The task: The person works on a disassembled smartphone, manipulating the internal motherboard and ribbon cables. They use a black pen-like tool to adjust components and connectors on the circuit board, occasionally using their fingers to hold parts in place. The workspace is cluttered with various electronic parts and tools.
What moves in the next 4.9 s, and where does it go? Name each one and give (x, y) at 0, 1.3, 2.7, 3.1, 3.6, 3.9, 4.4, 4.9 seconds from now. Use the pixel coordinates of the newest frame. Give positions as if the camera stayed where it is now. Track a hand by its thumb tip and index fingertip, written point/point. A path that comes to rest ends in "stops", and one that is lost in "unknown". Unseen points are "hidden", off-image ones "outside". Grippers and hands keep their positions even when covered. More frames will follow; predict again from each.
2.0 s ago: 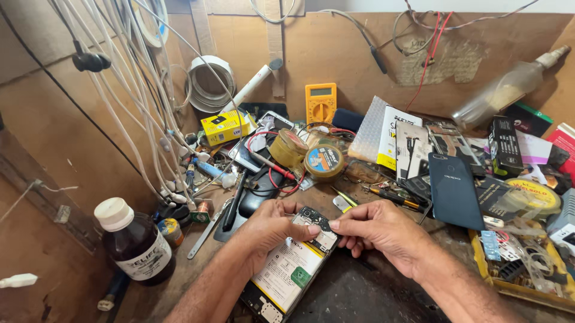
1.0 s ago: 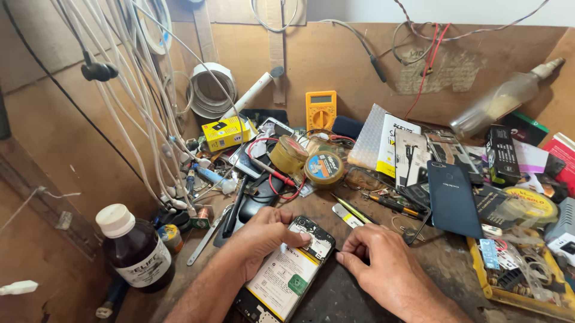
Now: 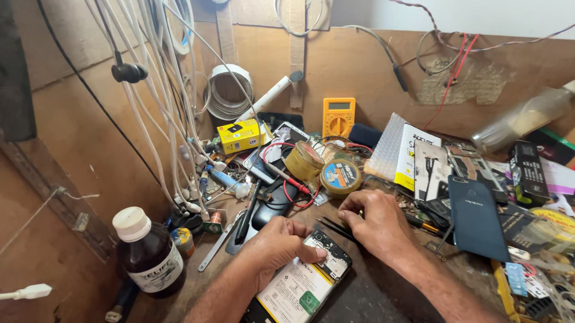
left hand: (324, 259)/(325, 247) (324, 259)/(327, 245) (323, 250)/(314, 228) (323, 250)/(311, 225) (324, 248)/(316, 228) (325, 249)/(315, 227) (325, 251)/(324, 239) (325, 250)/(324, 238)
right hand: (342, 213)/(344, 210) (318, 221)/(326, 218) (359, 241)/(363, 234) (355, 248)/(361, 240) (354, 228)/(360, 229) (323, 222)/(326, 224) (319, 226)/(323, 226) (319, 225)/(322, 226)

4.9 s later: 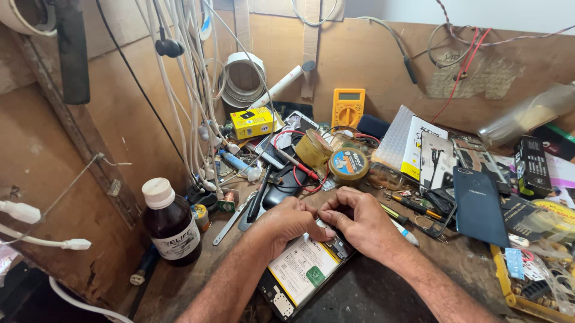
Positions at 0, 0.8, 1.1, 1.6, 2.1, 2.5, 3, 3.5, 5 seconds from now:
opened smartphone with exposed battery: (304, 268) (306, 266) (306, 264) (306, 266) (309, 264) (309, 264) (310, 263) (310, 263) (310, 238)
yellow screwdriver with black cap: (388, 211) (381, 206) (379, 204) (392, 188) (379, 189) (364, 203) (362, 206) (360, 205) (343, 176)
left hand: (329, 239)/(329, 228) (331, 238)/(323, 221) (331, 240)/(339, 221) (330, 236)/(326, 217) (333, 236)/(331, 216) (332, 237)/(334, 219) (332, 236)/(334, 218) (333, 236)/(333, 218) (334, 215)/(332, 199)
right hand: (324, 215)/(328, 217) (347, 205)/(346, 201) (391, 214)/(401, 212) (406, 183)/(405, 176) (376, 187)/(384, 173) (363, 206)/(372, 185) (361, 206)/(369, 187) (359, 205)/(368, 186) (340, 174)/(346, 159)

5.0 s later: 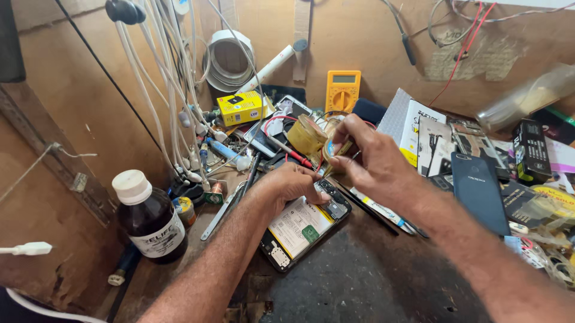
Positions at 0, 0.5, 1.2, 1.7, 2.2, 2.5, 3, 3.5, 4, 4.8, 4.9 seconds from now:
yellow screwdriver with black cap: (334, 161) (331, 156) (330, 162) (328, 166) (329, 168) (329, 169) (329, 166) (331, 165) (329, 165) (324, 166) (323, 166)
left hand: (327, 202)/(325, 185) (328, 201)/(324, 183) (329, 201)/(325, 181) (322, 196)/(330, 191) (323, 194)/(328, 183) (323, 192)/(327, 183) (325, 192)/(328, 179) (326, 194)/(330, 182) (324, 192)/(326, 182) stops
right hand: (332, 160)/(339, 143) (326, 167)/(332, 144) (335, 167)/(337, 145) (336, 173)/(335, 153) (338, 170)/(342, 154) (336, 168)/(336, 148) (328, 161)/(329, 138) (330, 165)/(338, 147) (322, 159)/(341, 150) stops

